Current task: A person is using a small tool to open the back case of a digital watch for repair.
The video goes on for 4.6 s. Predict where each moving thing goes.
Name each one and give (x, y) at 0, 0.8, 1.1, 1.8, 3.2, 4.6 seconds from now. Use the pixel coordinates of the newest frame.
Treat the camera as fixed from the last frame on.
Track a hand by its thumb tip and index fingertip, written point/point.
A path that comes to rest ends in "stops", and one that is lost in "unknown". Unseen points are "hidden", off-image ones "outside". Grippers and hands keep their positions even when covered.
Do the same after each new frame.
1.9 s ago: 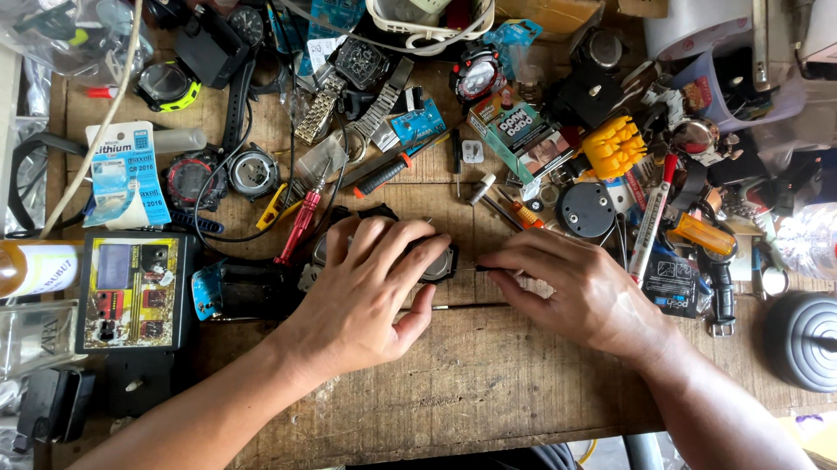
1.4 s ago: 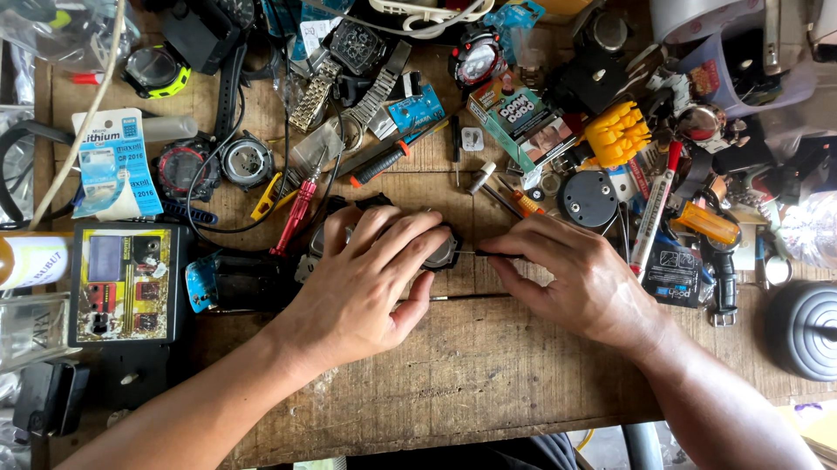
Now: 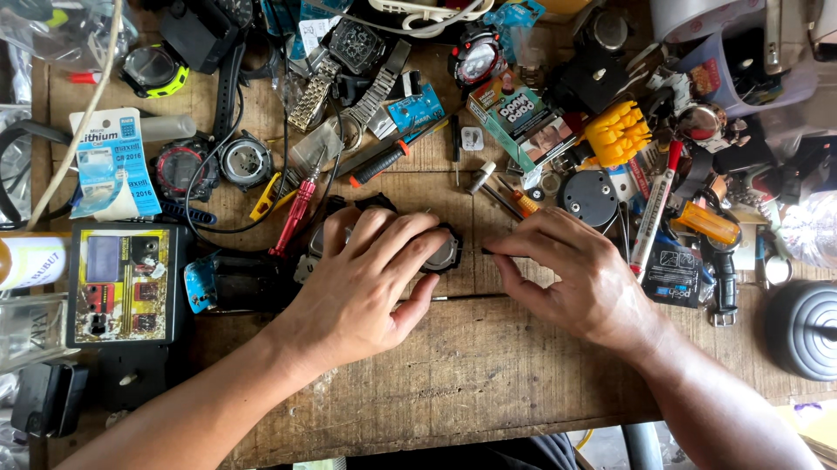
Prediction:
small black-handled pry tool: (489, 251) (490, 252) (489, 253) (489, 253) (496, 255) (503, 263)
right hand: (499, 258)/(491, 246) (493, 259)/(487, 250) (494, 262)/(489, 253) (494, 261)/(486, 248) (481, 263)/(486, 247) (488, 269)/(488, 254)

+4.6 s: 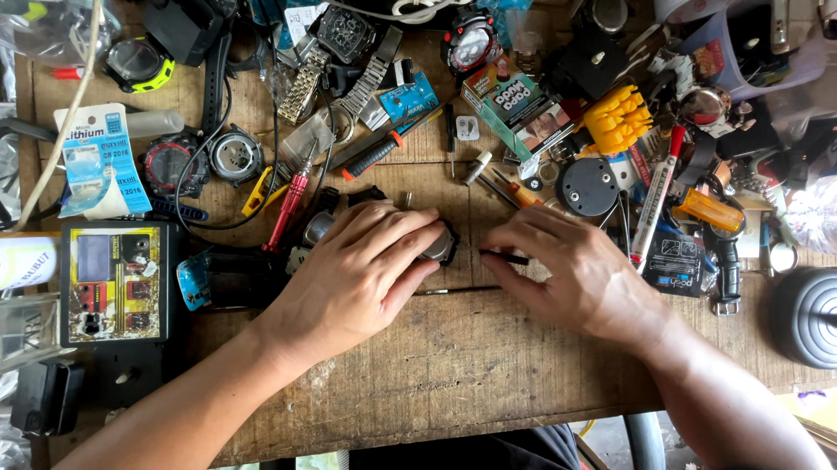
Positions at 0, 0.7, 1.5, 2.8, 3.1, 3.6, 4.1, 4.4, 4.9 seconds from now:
small black-handled pry tool: (500, 256) (500, 235) (478, 238) hidden (489, 284) (491, 225) (482, 232) (477, 240) (474, 247)
right hand: (484, 262)/(484, 247) (484, 241)/(480, 226) (472, 246)/(480, 220) (436, 303)/(437, 290) (474, 293)/(468, 275) (488, 242)/(505, 202) (477, 249)/(492, 213) (476, 251)/(486, 221) (489, 252)/(476, 236)

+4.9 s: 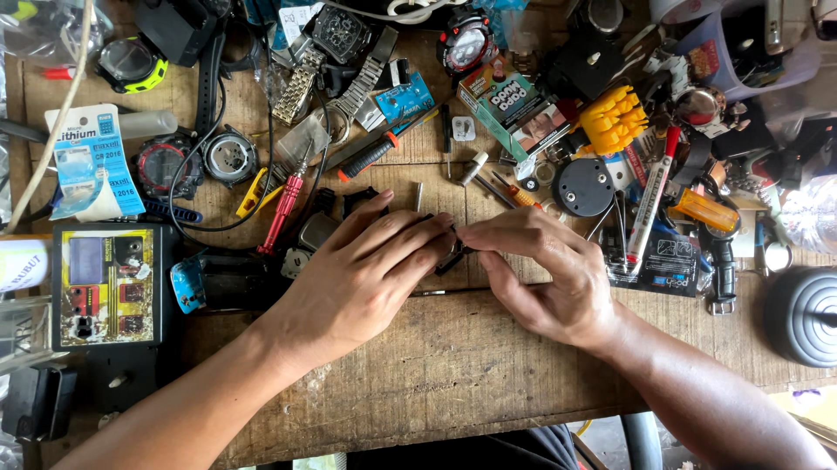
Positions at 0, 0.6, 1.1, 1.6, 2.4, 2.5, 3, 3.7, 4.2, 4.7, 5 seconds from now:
small black-handled pry tool: (471, 248) (478, 242) (502, 235) hidden hidden hidden hidden hidden hidden hidden hidden
left hand: (423, 268)/(447, 241) (423, 265)/(448, 241) (425, 266)/(450, 240) (424, 263)/(442, 231) (433, 263)/(449, 240) (433, 264)/(450, 245) (436, 304)/(472, 292) (439, 304)/(468, 289) (437, 284)/(460, 268) (442, 293)/(469, 272) (441, 291)/(465, 270)
right hand: (486, 254)/(473, 237) (486, 253)/(485, 232) (508, 237)/(505, 218) (486, 255)/(471, 230) (455, 261)/(458, 239) (455, 264)/(459, 242) (473, 311)/(466, 301) (469, 307)/(461, 297) (459, 298)/(454, 282) (460, 289)/(460, 280) (459, 286)/(459, 277)

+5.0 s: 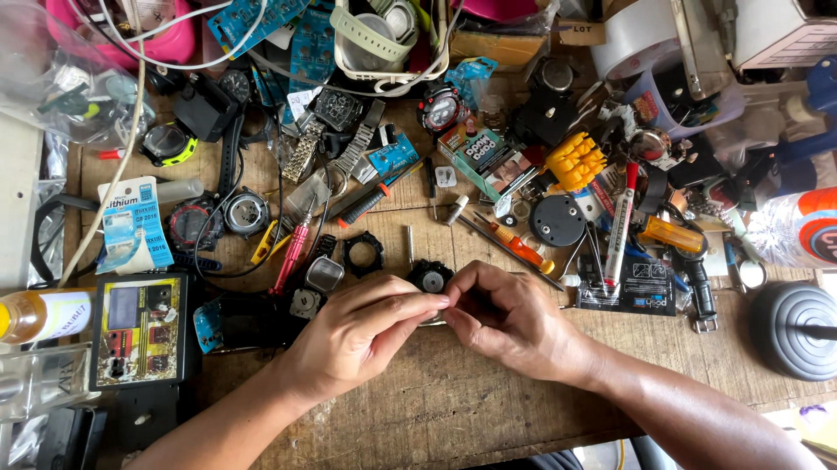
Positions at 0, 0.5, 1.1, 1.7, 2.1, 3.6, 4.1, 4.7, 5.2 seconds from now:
round metal-rimmed watch cover: hidden hidden hidden hidden hidden (429, 274) (428, 283) (431, 304) (414, 265)
left hand: (428, 320)/(447, 298) (420, 296)/(439, 275) (414, 291)/(437, 284) (415, 294)/(441, 286) (415, 298)/(443, 290) (408, 276)/(421, 259) (410, 281)/(424, 265) (418, 296)/(434, 281) (401, 271)/(409, 252)
right hand: (447, 316)/(448, 308) (446, 293)/(447, 278) (447, 298)/(441, 291) (448, 298)/(444, 295) (452, 296)/(445, 291) (439, 288)/(438, 273) (441, 301)/(439, 283) (450, 324)/(445, 317) (462, 269)/(459, 253)

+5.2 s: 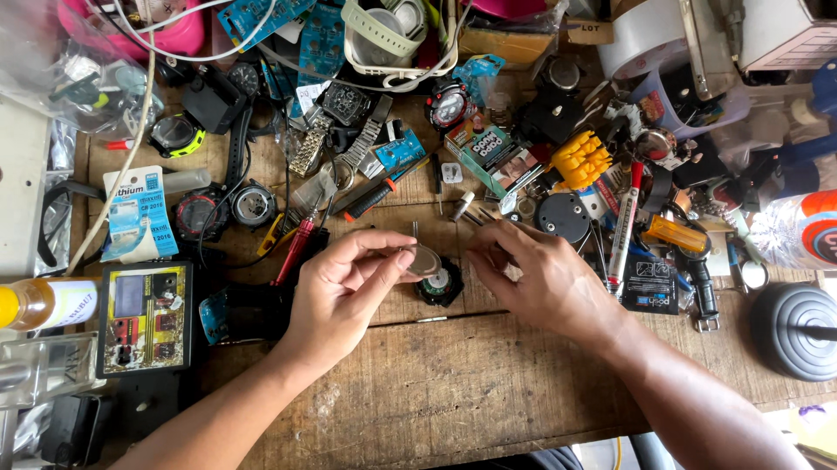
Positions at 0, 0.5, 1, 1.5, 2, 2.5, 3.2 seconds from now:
round metal-rimmed watch cover: (421, 260) (414, 250) (428, 253) (430, 253) (428, 252) (428, 253) (461, 228)
left hand: (409, 265)/(417, 247) (402, 254)/(403, 240) (409, 264)/(410, 249) (407, 260)/(415, 249) (406, 256)/(412, 245) (408, 257)/(415, 243) (393, 252)/(416, 238)
right hand: (468, 265)/(466, 248) (453, 264)/(447, 248) (445, 267)/(444, 254) (453, 267)/(451, 259) (453, 265)/(450, 261) (454, 263)/(449, 264) (481, 245)/(486, 246)

